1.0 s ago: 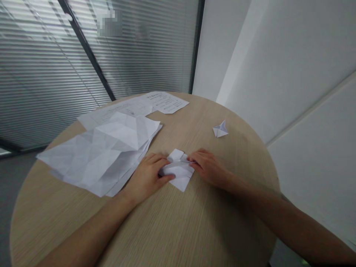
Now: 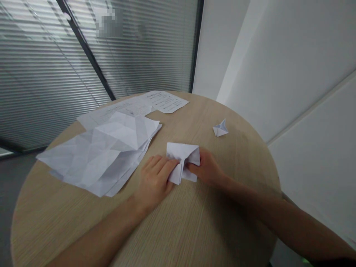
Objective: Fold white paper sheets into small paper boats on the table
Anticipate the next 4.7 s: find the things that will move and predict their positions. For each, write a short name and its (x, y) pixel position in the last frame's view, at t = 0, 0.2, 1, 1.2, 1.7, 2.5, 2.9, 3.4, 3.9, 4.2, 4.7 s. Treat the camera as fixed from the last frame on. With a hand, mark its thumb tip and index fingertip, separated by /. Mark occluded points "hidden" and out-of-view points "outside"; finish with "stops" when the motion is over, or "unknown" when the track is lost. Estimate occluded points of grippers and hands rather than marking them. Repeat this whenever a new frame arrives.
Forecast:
larger folded white paper sheet: (183, 160) (179, 157) (183, 157) (183, 158) (180, 156) (185, 157) (190, 146) (192, 154) (158, 144) (156, 131) (98, 127)
left hand: (174, 171)/(179, 164) (160, 165)/(166, 154) (164, 163)/(172, 154) (165, 164)/(173, 158) (169, 171)/(165, 175) (169, 165)/(166, 147) (175, 176)/(164, 139) (164, 161)/(168, 157) (120, 134)/(122, 141) (133, 143)/(140, 142) unknown
right hand: (190, 164)/(186, 157) (197, 160)/(189, 153) (196, 165)/(192, 154) (196, 170)/(195, 159) (201, 164)/(198, 166) (206, 144)/(203, 148) (213, 132)/(213, 139) (210, 130)/(205, 141) (201, 150)/(201, 150) (189, 140)/(189, 139) (132, 138)/(136, 145)

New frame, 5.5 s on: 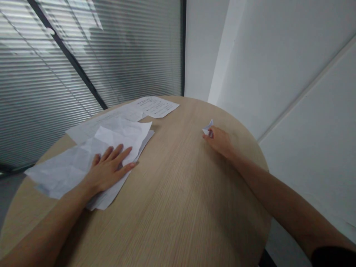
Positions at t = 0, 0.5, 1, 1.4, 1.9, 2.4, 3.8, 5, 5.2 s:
small white paper boat sheet: (209, 130) (181, 165) (177, 172) (173, 165) (179, 169) (173, 159) (173, 166) (169, 166) (175, 171)
left hand: (133, 161)/(131, 150) (166, 165)/(169, 161) (173, 171)/(178, 172) (169, 162)/(167, 164) (174, 174)/(173, 179) (168, 165)/(167, 163) (172, 172)/(167, 164) (169, 164)/(171, 177) (174, 167)/(174, 182)
right hand: (205, 135)/(208, 132) (194, 169)/(190, 169) (179, 170)/(183, 174) (178, 174)/(168, 156) (180, 173)/(176, 159) (177, 168)/(183, 159) (181, 167)/(186, 158) (183, 175)/(177, 166) (179, 175)/(174, 171)

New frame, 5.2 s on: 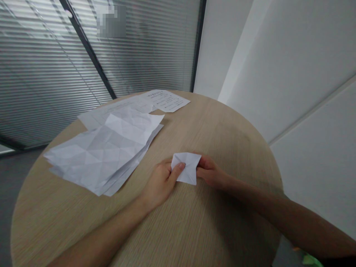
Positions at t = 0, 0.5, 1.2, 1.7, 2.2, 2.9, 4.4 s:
small white paper boat sheet: (186, 168) (189, 163) (182, 156) (188, 164) (187, 167) (186, 162) (190, 182)
left hand: (183, 163)/(181, 178) (184, 171)/(186, 167) (178, 166)/(175, 157) (175, 167)/(179, 163) (171, 166)/(177, 163) (176, 170)/(178, 171) (184, 165)/(179, 166)
right hand: (187, 171)/(182, 167) (190, 167)/(193, 170) (192, 165)/(187, 161) (190, 156)/(189, 149) (194, 155)/(194, 155) (190, 184)/(188, 173) (190, 163)/(193, 166)

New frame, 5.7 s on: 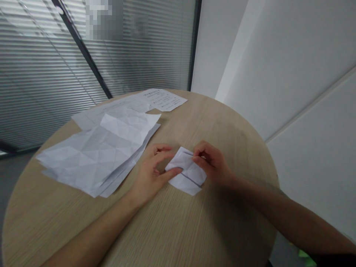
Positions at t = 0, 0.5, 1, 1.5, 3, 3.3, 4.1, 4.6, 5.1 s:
small white paper boat sheet: (186, 171) (184, 175) (177, 169) (178, 167) (180, 156) (180, 156) (180, 157) (181, 155) (184, 160)
left hand: (180, 166)/(177, 154) (179, 165)/(180, 167) (165, 148)/(166, 159) (164, 148)/(168, 159) (162, 165)/(168, 164) (166, 162)/(169, 157) (173, 173)/(166, 173) (168, 163)/(163, 149) (160, 162)/(162, 169)
right hand: (192, 157)/(195, 160) (194, 164)/(187, 166) (191, 176)/(178, 164) (182, 169)/(181, 169) (196, 163)/(189, 163) (196, 164)/(189, 156) (197, 165)/(198, 166) (197, 156)/(195, 148) (197, 158)/(200, 152)

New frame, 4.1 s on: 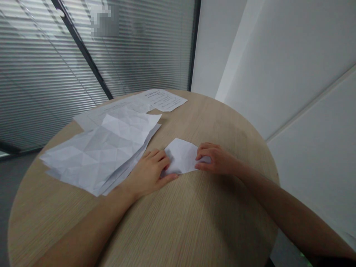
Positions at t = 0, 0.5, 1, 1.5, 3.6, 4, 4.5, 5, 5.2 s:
small white paper boat sheet: (181, 156) (182, 155) (185, 159) (182, 163) (177, 143) (164, 142) (149, 152) (101, 135) (104, 142)
left hand: (174, 173)/(168, 172) (169, 162)/(164, 149) (162, 162)/(163, 168) (159, 163)/(170, 151) (139, 138)/(137, 144) (91, 115)/(109, 129) (125, 162)/(128, 156) unknown
right hand: (198, 164)/(199, 165) (198, 156)/(196, 148) (198, 157)/(201, 151) (198, 170)/(199, 161) (203, 145)/(202, 145) (202, 142)/(200, 142) (171, 122)/(173, 118) (142, 112)/(146, 117) (143, 124)/(150, 125)

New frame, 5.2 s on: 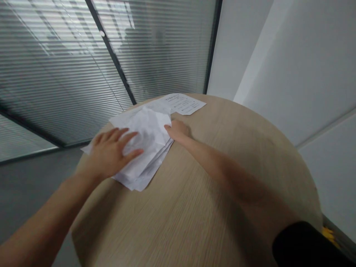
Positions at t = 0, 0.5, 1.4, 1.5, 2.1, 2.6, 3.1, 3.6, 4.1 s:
small white paper boat sheet: (135, 141) (136, 147) (135, 143) (135, 143) (135, 143) (135, 143) (133, 138) (131, 136) (193, 148)
left hand: (139, 149)/(132, 135) (154, 166)/(151, 149) (136, 143)/(134, 135) (122, 133)/(120, 124) (200, 209)/(198, 161) (198, 206)/(197, 164) (153, 155)/(144, 144) (139, 145)/(133, 149) (211, 170)/(206, 170)
right hand: (165, 125)/(171, 127) (175, 125)/(173, 128) (225, 140)/(221, 139) (242, 131)/(234, 133) (227, 215)/(211, 163) (223, 210)/(209, 168) (209, 173)/(209, 170) (211, 172)/(209, 169) (226, 143)/(224, 135)

